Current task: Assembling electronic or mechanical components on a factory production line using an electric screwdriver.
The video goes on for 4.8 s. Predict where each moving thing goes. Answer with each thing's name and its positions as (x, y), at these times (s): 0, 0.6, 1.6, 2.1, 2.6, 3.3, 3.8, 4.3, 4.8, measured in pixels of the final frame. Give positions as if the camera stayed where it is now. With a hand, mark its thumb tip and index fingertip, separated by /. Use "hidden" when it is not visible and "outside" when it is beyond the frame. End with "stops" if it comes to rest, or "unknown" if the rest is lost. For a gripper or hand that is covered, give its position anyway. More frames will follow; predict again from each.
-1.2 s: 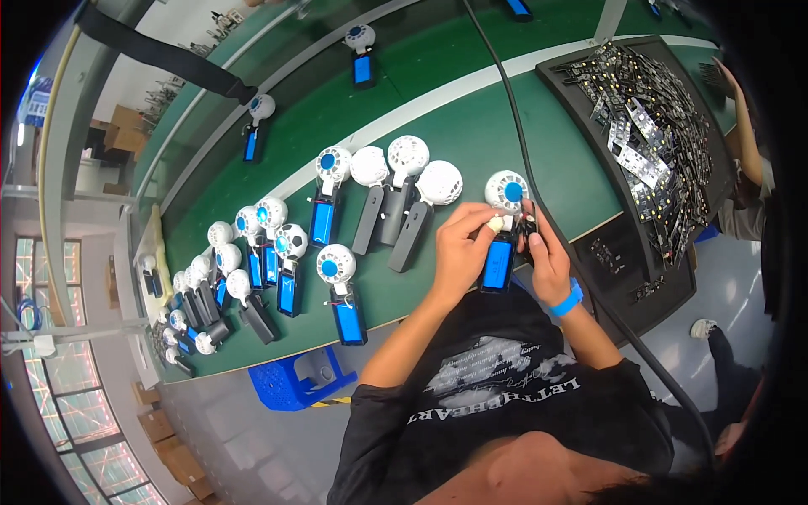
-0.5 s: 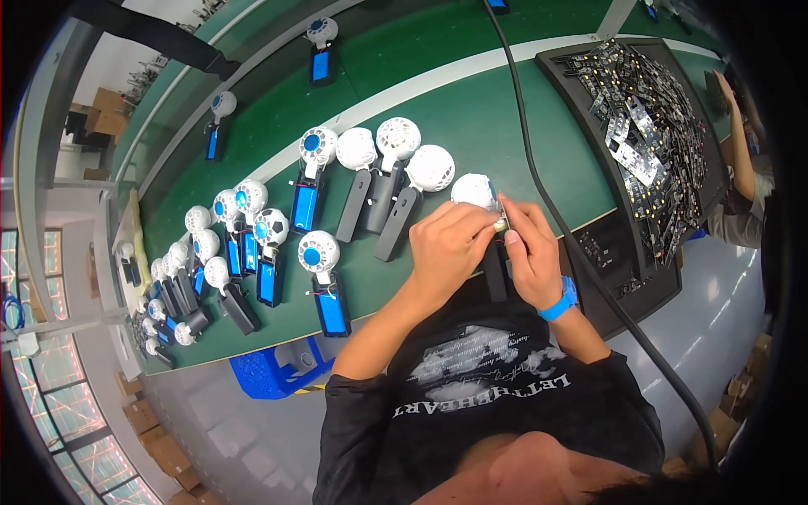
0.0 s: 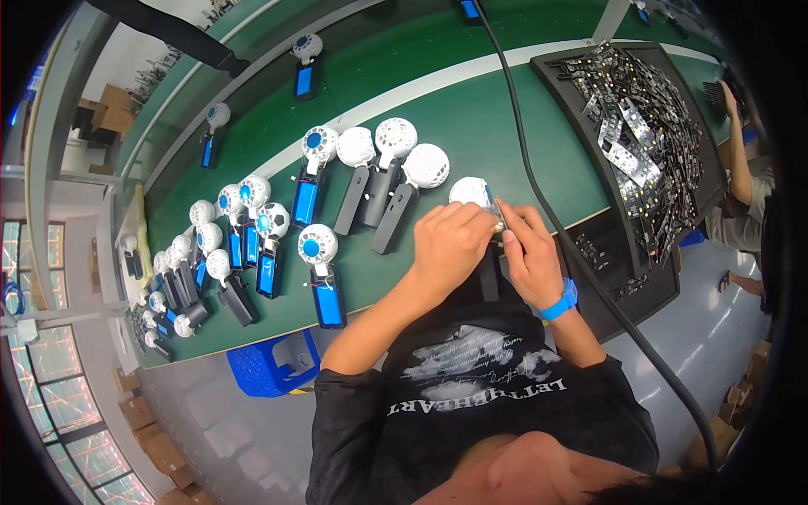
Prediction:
handheld fan with white head and blue battery: (482, 235) (513, 193) hidden hidden hidden hidden hidden hidden hidden
handheld fan with white head and blue battery: (213, 134) (213, 134) (185, 151) (484, 217) (480, 208) (476, 195) (469, 189) (474, 187) (454, 235)
small black circuit board: (502, 222) (542, 194) hidden hidden hidden hidden hidden hidden hidden
small black circuit board: hidden hidden hidden hidden (570, 67) (548, 199) (500, 197) (502, 201) (518, 196)
left hand: (489, 226)/(488, 223) (524, 162)/(505, 140) (203, 153)/(192, 162) (497, 227)/(474, 200) (482, 195)/(478, 183) (485, 200)/(488, 190) (474, 202)/(474, 193) (485, 204)/(485, 200) (512, 176)/(503, 160)
right hand: (511, 234)/(500, 203) (556, 188)/(548, 158) (550, 199)/(541, 178) (604, 85)/(585, 59) (591, 76)/(577, 53) (565, 200)/(549, 168) (503, 200)/(491, 168) (508, 210)/(497, 180) (525, 198)/(512, 173)

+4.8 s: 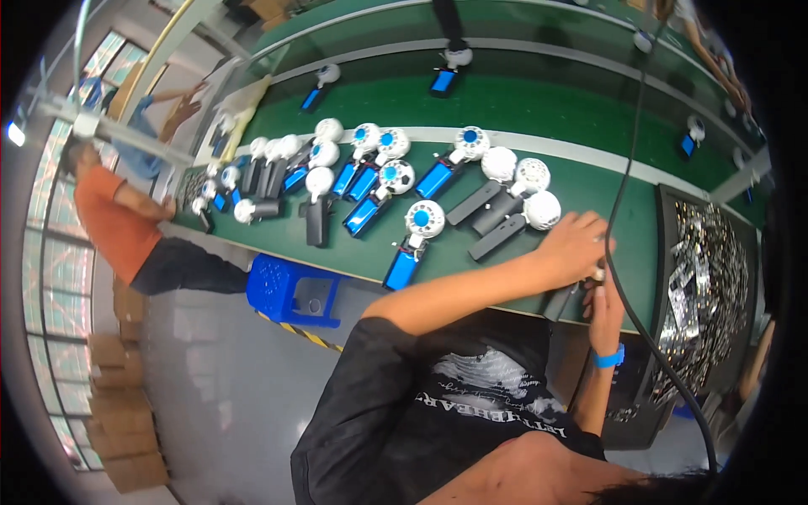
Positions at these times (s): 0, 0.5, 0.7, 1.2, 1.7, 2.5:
handheld fan with white head and blue battery: (571, 278) (461, 37) outside outside outside hidden
handheld fan with white head and blue battery: (321, 87) (321, 87) (321, 87) (332, 82) (425, 74) (630, 235)
handheld fan with white head and blue battery: (451, 69) (451, 69) (451, 69) (451, 69) (448, 81) (642, 257)
left hand: (602, 267)/(604, 250) (508, 52)/(498, 53) (409, 30)/(405, 34) (341, 89)/(324, 89) (452, 84)/(417, 68) (609, 276)/(620, 211)
right hand: (598, 290)/(599, 265) (627, 282)/(641, 261) (622, 279)/(633, 265) (619, 292)/(631, 281) (615, 284)/(624, 265) (619, 275)/(638, 251)

